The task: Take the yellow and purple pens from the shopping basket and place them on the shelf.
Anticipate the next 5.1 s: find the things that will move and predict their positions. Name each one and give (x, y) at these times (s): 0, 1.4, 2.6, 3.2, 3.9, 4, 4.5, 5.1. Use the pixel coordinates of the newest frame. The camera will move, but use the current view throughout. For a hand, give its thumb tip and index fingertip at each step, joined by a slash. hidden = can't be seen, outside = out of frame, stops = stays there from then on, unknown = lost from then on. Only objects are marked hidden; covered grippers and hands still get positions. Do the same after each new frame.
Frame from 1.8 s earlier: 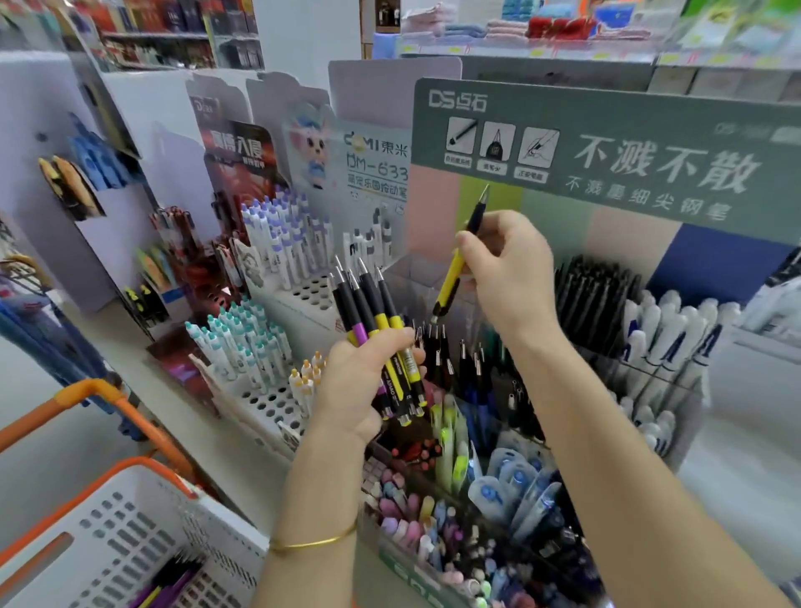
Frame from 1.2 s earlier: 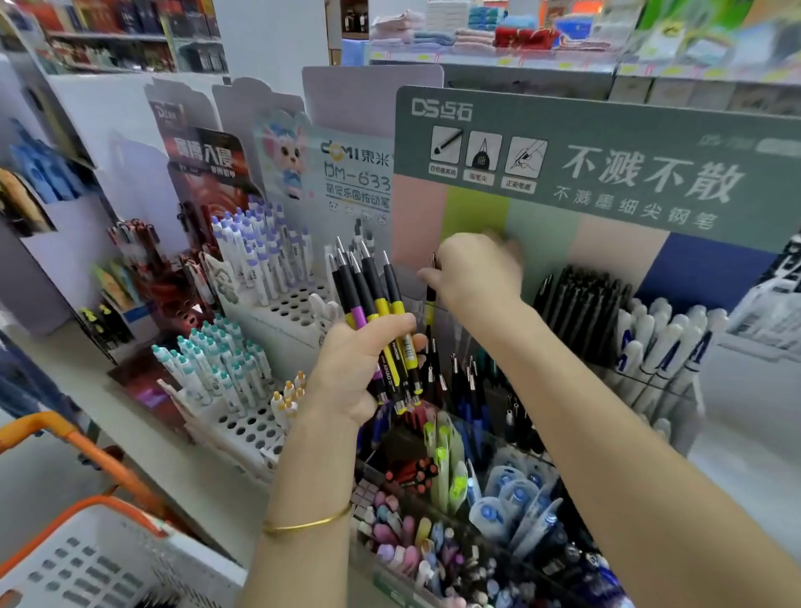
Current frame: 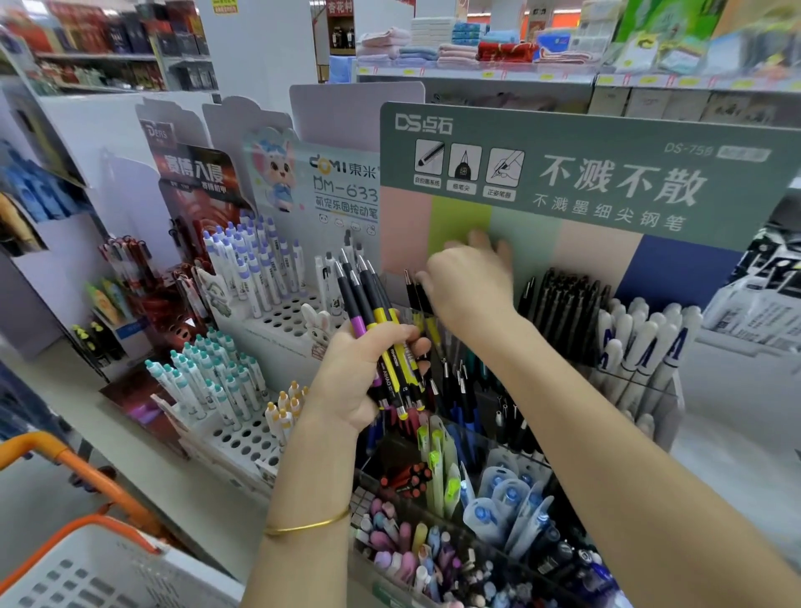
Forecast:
bunch of yellow and purple pens: (382, 336) (392, 332) (390, 341) (369, 343) (389, 340) (385, 340) (386, 346) (404, 348)
yellow and black pen: hidden hidden (399, 328) (452, 247) hidden hidden hidden hidden
yellow and black pen: hidden hidden hidden hidden (415, 327) (417, 322) (441, 297) hidden
left hand: (416, 327)/(409, 320) (427, 323)/(431, 313) (422, 321)/(424, 315) (395, 323)/(393, 322) (416, 320)/(437, 312) (414, 322)/(435, 314) (413, 324)/(420, 321) (427, 323)/(447, 325)
right hand: (423, 264)/(434, 275) (392, 263)/(406, 288) (417, 252)/(434, 255) (464, 197)/(472, 199) (396, 267)/(426, 294) (399, 264)/(421, 285) (425, 244)/(448, 254) (408, 281)/(424, 297)

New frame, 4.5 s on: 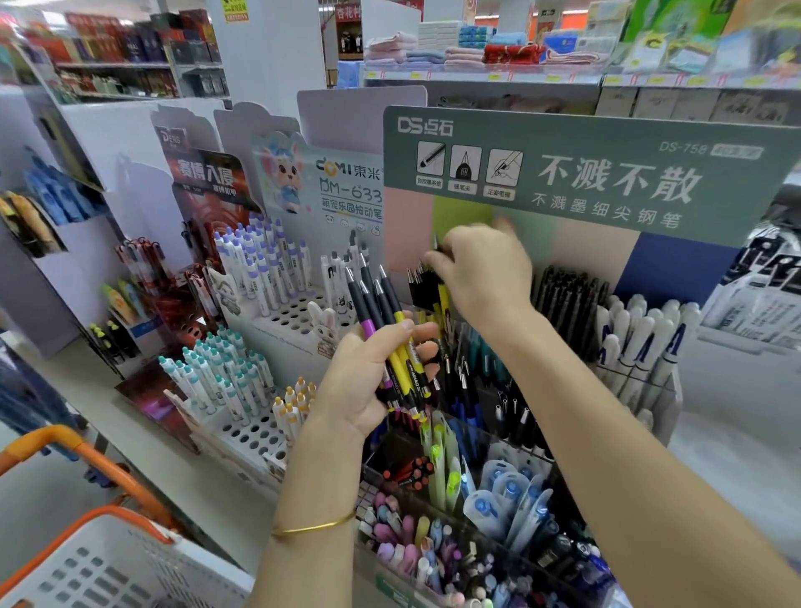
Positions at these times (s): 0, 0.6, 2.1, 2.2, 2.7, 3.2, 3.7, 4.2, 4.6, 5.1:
bunch of yellow and purple pens: (388, 341) (406, 343) (390, 344) (394, 339) (397, 334) (392, 350) (395, 342) (397, 330) (387, 335) (403, 332)
yellow and black pen: hidden hidden (461, 233) (454, 250) (445, 314) hidden hidden hidden hidden hidden
yellow and black pen: hidden hidden hidden hidden hidden (453, 245) (446, 319) hidden hidden hidden
yellow and black pen: hidden hidden hidden hidden hidden hidden hidden (426, 302) (455, 256) (447, 321)
left hand: (414, 320)/(422, 318) (428, 319)/(447, 321) (418, 326)/(419, 328) (421, 329)/(418, 331) (429, 322)/(422, 317) (421, 318)/(423, 331) (412, 311)/(416, 322) (423, 307)/(445, 317) (420, 312)/(405, 333) (419, 332)/(422, 328)
right hand: (427, 242)/(449, 252) (409, 278)/(426, 294) (475, 187)/(478, 194) (464, 204)/(470, 205) (424, 239)/(439, 257) (479, 182)/(477, 194) (434, 273)/(455, 268) (420, 253)/(430, 270) (461, 206)/(466, 209) (413, 242)/(431, 264)

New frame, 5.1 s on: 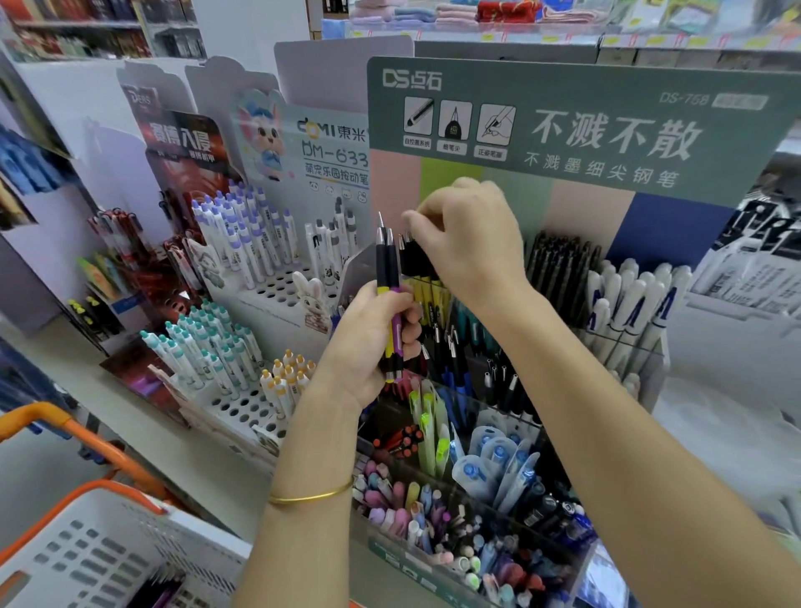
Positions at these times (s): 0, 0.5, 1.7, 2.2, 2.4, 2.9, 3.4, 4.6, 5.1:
bunch of yellow and purple pens: (390, 301) (384, 300) (374, 305) hidden hidden hidden hidden hidden hidden
yellow and black pen: (383, 296) (432, 235) (426, 292) hidden hidden hidden hidden hidden hidden
purple and black pen: hidden hidden (385, 272) (384, 244) (375, 254) (374, 253) (374, 253) hidden hidden
purple and black pen: hidden hidden hidden (336, 268) (341, 257) (355, 254) (386, 238) hidden hidden
left hand: (407, 301)/(410, 296) (406, 288)/(395, 309) (386, 282)/(413, 283) (337, 262)/(360, 258) (343, 261)/(365, 247) (360, 253)/(371, 239) (346, 266)/(344, 248) outside outside
right hand: (400, 206)/(419, 230) (443, 179)/(446, 189) (379, 218)/(391, 239) (371, 185)/(383, 203) (378, 212)/(386, 221) (346, 195)/(370, 216) (380, 180)/(393, 200) (174, 578)/(160, 573) outside

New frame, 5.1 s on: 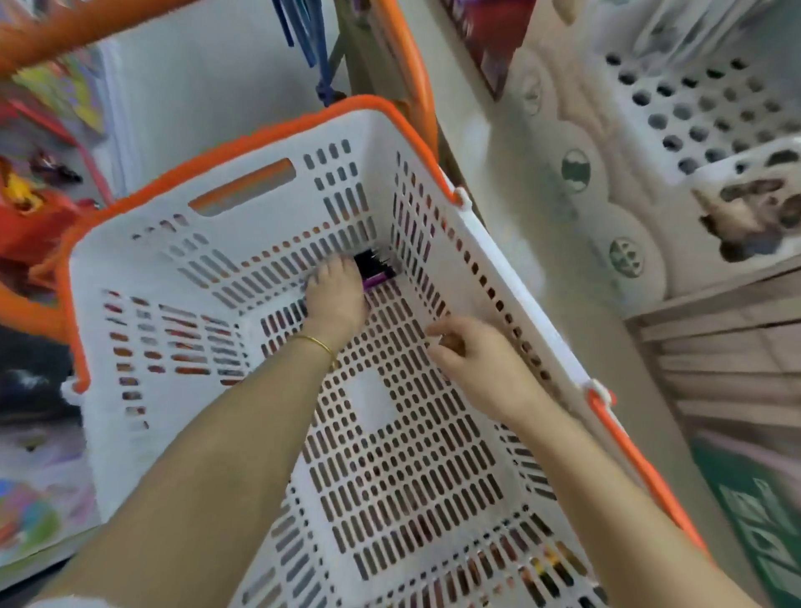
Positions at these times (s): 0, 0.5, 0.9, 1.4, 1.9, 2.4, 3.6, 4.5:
bunch of mostly purple pens: (365, 272) (381, 300) (405, 335) (641, 370) (692, 356) (677, 399) (677, 414) (658, 415)
left hand: (358, 300)/(344, 263) (378, 314)/(362, 295) (437, 334)/(431, 312) outside outside outside outside outside
right hand: (429, 338)/(420, 320) (427, 348)/(421, 335) (479, 353)/(466, 346) (736, 421)/(745, 412) (797, 434)/(798, 420) outside outside unknown

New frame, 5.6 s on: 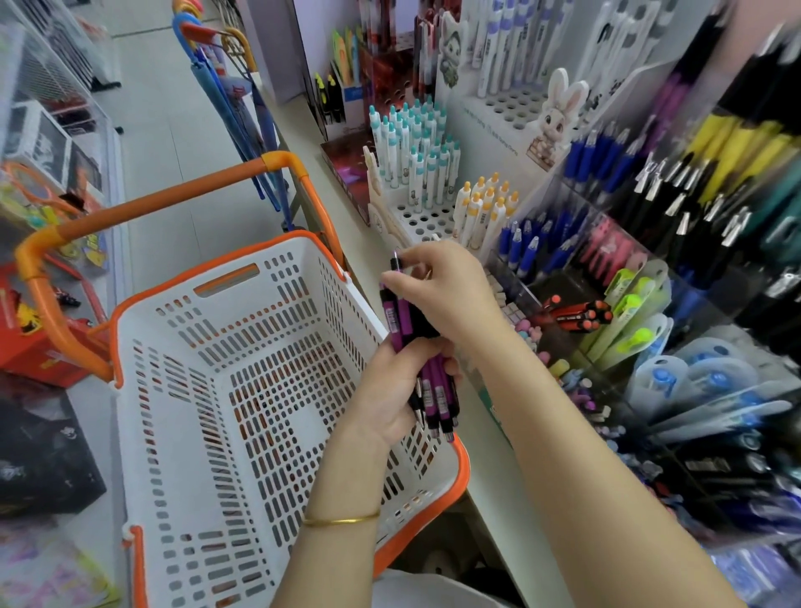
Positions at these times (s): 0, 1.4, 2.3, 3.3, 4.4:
bunch of mostly purple pens: (422, 357) (423, 348) (397, 306) (647, 193) (602, 104)
left hand: (452, 342)/(453, 335) (409, 310)/(435, 293) (416, 274)/(410, 269) (713, 209)/(692, 215) (645, 86)/(647, 81)
right hand: (382, 266)/(389, 259) (375, 297)/(391, 287) (447, 302)/(440, 292) (693, 251)/(672, 214) outside

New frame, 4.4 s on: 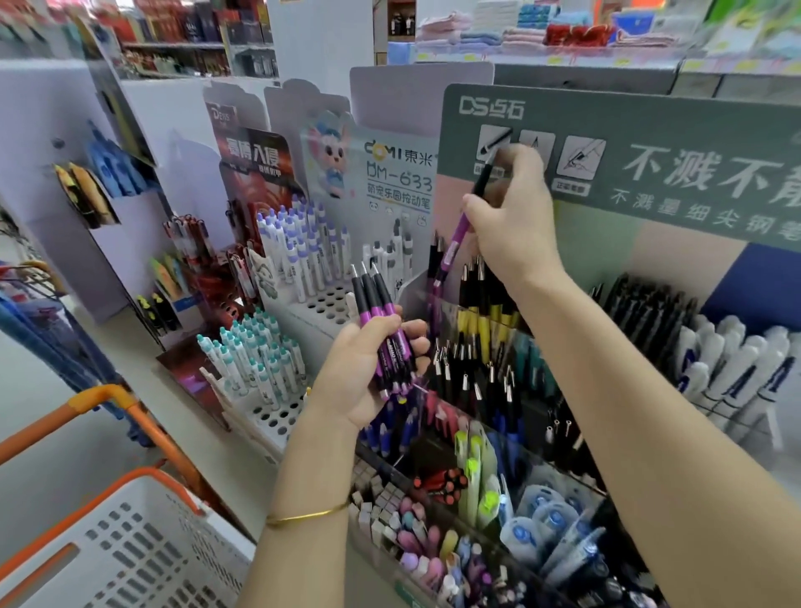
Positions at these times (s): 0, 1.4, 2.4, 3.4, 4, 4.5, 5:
bunch of mostly purple pens: (384, 328) (392, 314) (395, 310) (380, 317) (398, 308) (389, 315) (396, 311)
purple and black pen: (461, 229) (431, 274) hidden hidden hidden hidden hidden
purple and black pen: hidden hidden hidden hidden (419, 302) (442, 259) hidden
left hand: (407, 313)/(408, 307) (409, 300)/(416, 292) (406, 287)/(421, 295) (395, 295)/(406, 293) (416, 292)/(428, 285) (396, 288)/(416, 296) (405, 293)/(427, 290)
right hand: (473, 193)/(490, 156) (448, 208)/(454, 212) (433, 250)/(438, 258) (466, 196)/(474, 191) (406, 240)/(422, 254) (453, 187)/(458, 188) (428, 215)/(438, 236)

